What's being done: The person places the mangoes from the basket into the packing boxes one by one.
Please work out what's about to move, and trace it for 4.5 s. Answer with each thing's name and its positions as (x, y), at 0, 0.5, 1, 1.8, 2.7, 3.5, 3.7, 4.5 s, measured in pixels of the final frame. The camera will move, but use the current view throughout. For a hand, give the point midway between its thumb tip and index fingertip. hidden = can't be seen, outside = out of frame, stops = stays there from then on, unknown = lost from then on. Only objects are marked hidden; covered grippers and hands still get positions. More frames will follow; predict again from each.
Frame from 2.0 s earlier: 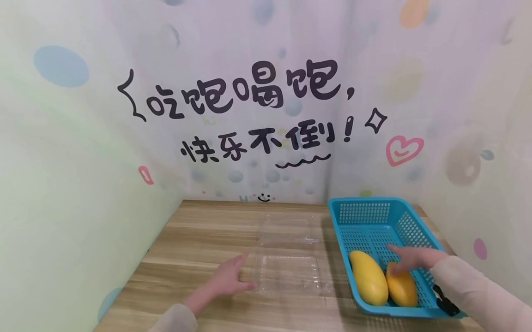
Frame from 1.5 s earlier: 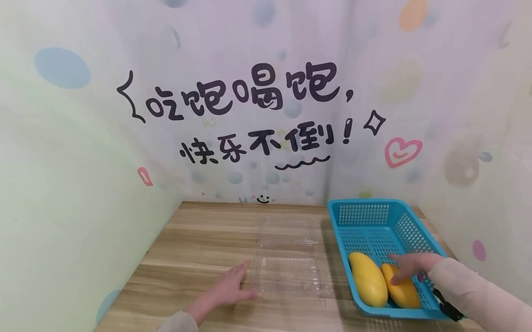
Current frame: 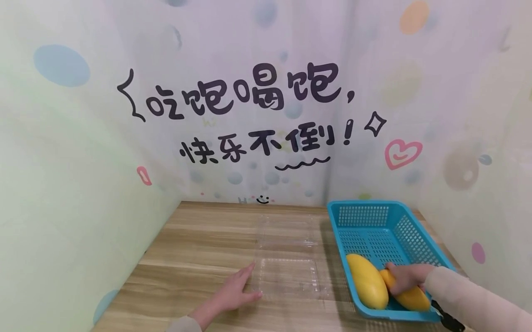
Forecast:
small orange-yellow mango: (406, 290) (403, 280) (399, 260) (370, 235) (326, 220) (294, 220) (288, 223) (281, 249)
right hand: (388, 283) (386, 271) (381, 252) (355, 227) (316, 212) (288, 210) (283, 213) (276, 240)

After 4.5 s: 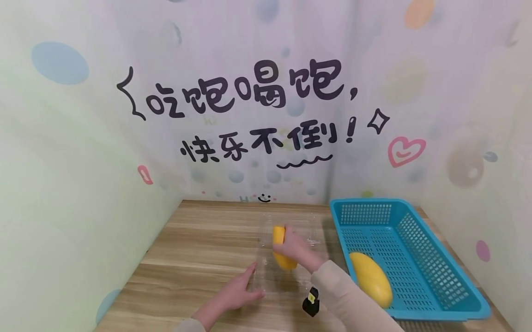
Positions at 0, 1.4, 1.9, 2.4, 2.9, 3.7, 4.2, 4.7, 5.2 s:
small orange-yellow mango: (283, 248) (272, 273) stops
right hand: (279, 239) (265, 266) (266, 262) (267, 262) (266, 259) (287, 207) (324, 196) (355, 217) (361, 244)

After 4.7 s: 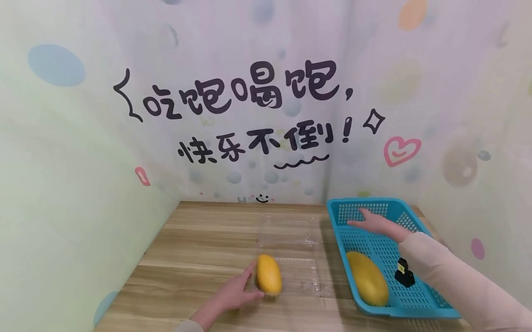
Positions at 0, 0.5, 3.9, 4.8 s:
large yellow mango: (367, 279) (367, 279) hidden (324, 231)
right hand: (351, 216) (357, 243) unknown

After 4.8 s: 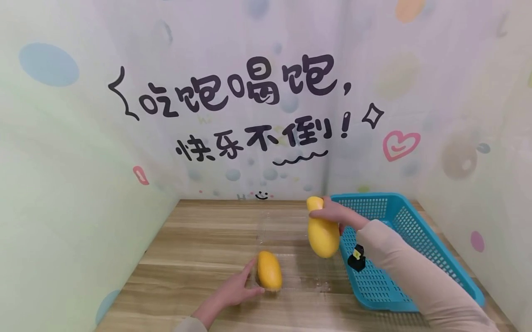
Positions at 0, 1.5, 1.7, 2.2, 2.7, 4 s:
large yellow mango: (322, 228) (304, 260) (304, 263) (302, 267) stops
right hand: (315, 208) (293, 244) (292, 247) (289, 252) (289, 254) (307, 213)

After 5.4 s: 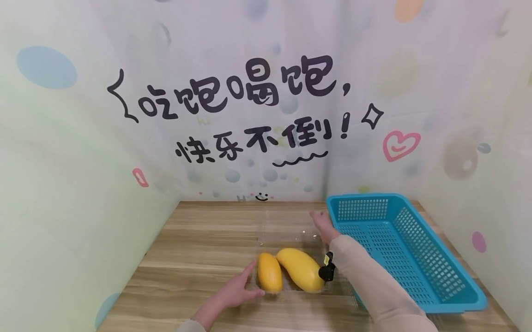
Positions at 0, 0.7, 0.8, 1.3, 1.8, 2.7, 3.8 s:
clear plastic clamshell box: (290, 255) (290, 250) (290, 250) (291, 253) (291, 262) (291, 266) (290, 266)
right hand: (317, 211) (321, 198) (321, 200) (324, 215) (325, 244) (324, 273) (326, 279)

